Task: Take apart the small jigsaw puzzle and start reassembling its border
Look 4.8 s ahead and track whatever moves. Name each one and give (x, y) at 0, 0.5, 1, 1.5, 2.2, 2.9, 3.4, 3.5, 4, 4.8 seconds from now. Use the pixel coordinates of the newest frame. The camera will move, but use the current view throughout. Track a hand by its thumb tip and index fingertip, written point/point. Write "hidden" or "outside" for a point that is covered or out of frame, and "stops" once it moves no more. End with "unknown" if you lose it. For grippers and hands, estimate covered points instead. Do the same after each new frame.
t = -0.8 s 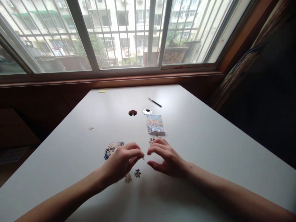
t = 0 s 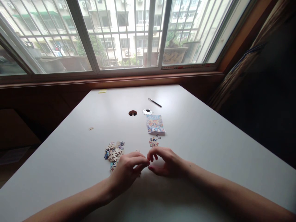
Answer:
dark multicolored puzzle piece: (139, 175) (139, 175) (139, 175) hidden hidden hidden (151, 176) (146, 160) (149, 179) (146, 174)
small printed puzzle piece: (149, 163) (150, 156) (150, 150) (149, 154) (149, 152) stops
left hand: (147, 164)/(151, 168) (148, 168)/(148, 161) (143, 162)/(150, 164) (146, 167)/(151, 171) (146, 176)/(146, 182) (142, 163)/(146, 169) (150, 175)/(153, 177) (147, 162)/(149, 160) (150, 177)/(151, 181) (134, 152)/(138, 152)
right hand: (151, 167)/(151, 161) (149, 168)/(148, 167) (153, 150)/(151, 150) (151, 152)/(150, 154) (151, 151)/(149, 153) (151, 151)/(150, 153) (152, 151)/(150, 153) (152, 151)/(150, 153) (152, 150)/(150, 153) (155, 155)/(152, 156)

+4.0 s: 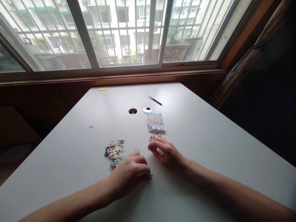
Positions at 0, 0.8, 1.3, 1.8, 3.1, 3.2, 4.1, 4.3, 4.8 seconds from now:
dark multicolored puzzle piece: (149, 177) (146, 172) (146, 172) (146, 172) (147, 165) (148, 156) hidden hidden hidden
left hand: (150, 175)/(151, 179) (134, 150)/(138, 150) (137, 151)/(138, 150) (138, 150)/(137, 153) (128, 174)/(130, 168) (129, 176)/(129, 173) (141, 163)/(138, 169) (140, 165)/(138, 171) (139, 165)/(139, 169)
right hand: (152, 148)/(150, 151) (155, 153)/(152, 154) (156, 151)/(152, 150) (153, 153)/(149, 154) (149, 168)/(146, 167) (151, 157)/(148, 157) (151, 163)/(150, 162) (150, 172)/(150, 171) (150, 175)/(148, 174)

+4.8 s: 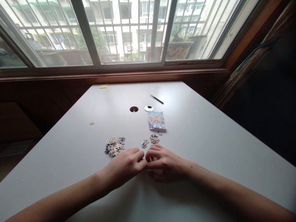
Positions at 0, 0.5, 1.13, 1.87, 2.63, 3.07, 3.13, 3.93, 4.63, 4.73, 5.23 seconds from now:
bluish puzzle piece: hidden hidden hidden hidden hidden hidden (126, 143) (141, 164) (145, 160) (145, 158) (148, 152)
left hand: (140, 162)/(139, 166) (141, 166)/(143, 173) (121, 176)/(131, 165) (112, 150)/(112, 157) (115, 144)/(116, 148) (119, 143)/(121, 147) (124, 144)/(129, 148) (141, 162)/(143, 166) (136, 159)/(139, 162) (126, 165)/(132, 157) (115, 157)/(117, 163)
right hand: (150, 173)/(149, 171) (151, 160)/(149, 161) (151, 157)/(146, 157) (152, 153)/(149, 154) (152, 153)/(148, 154) (152, 152)/(147, 152) (151, 154)/(147, 152) (151, 155)/(149, 158) (148, 163)/(147, 161) (148, 161)/(147, 159) (150, 153)/(149, 153)

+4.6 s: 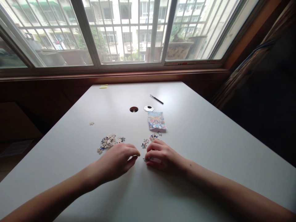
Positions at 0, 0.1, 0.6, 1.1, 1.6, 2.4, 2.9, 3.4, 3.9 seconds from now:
bluish puzzle piece: (145, 160) (145, 158) (148, 152) hidden hidden hidden hidden hidden hidden
left hand: (136, 159)/(139, 162) (126, 165)/(132, 156) (115, 157)/(117, 163) (109, 160)/(122, 146) (115, 144)/(118, 146) (116, 142)/(117, 148) (148, 161)/(153, 165) (147, 160)/(152, 161) (140, 159)/(147, 144)
right hand: (148, 163)/(147, 161) (148, 160)/(147, 159) (150, 153)/(149, 153) (150, 152)/(149, 153) (150, 152)/(149, 153) (151, 151)/(149, 151) (149, 168)/(150, 164) (150, 160)/(150, 156) (150, 153)/(149, 152)

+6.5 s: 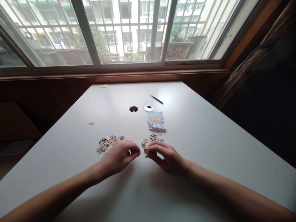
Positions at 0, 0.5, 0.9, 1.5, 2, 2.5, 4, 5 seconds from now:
turquoise puzzle piece with tan back: (146, 152) (147, 151) (146, 151) (147, 150) (151, 140) (146, 151) (147, 157) (143, 153)
blue patterned puzzle piece: (139, 154) (139, 153) (139, 152) (139, 157) (145, 150) hidden hidden hidden
left hand: (139, 155)/(141, 157) (139, 152)/(141, 155) (139, 152)/(137, 155) (133, 159)/(135, 164) (138, 159)/(146, 152) (143, 151)/(148, 149) (143, 158)/(148, 160) (138, 159)/(140, 164)
right hand: (152, 156)/(149, 157) (152, 155)/(149, 156) (152, 154)/(149, 155) (152, 154)/(149, 155) (154, 145)/(154, 145) (151, 156)/(149, 156) (148, 161)/(150, 158) (150, 151)/(151, 151)

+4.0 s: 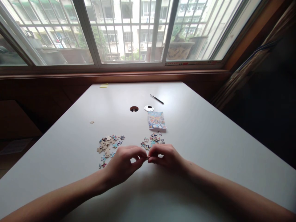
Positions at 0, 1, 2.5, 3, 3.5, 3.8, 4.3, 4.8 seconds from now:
orange patterned puzzle piece: hidden (123, 150) (133, 161) (142, 155) (135, 163) (140, 156) (145, 142) (145, 142)
small beige puzzle piece: hidden hidden hidden hidden (124, 149) (124, 149) (125, 149) (140, 163)
left hand: (144, 158)/(149, 160) (139, 159)/(140, 164) (135, 158)/(127, 161) (141, 155)/(144, 157) (125, 136)/(122, 139) (121, 134)/(119, 136) (126, 151)/(126, 156) (138, 158)/(134, 162)
right hand: (149, 161)/(151, 159) (150, 151)/(152, 151) (151, 149)/(152, 150) (151, 154)/(149, 153) (153, 162)/(154, 163) (149, 169)/(140, 163) (151, 154)/(150, 153) (151, 177)/(140, 168)

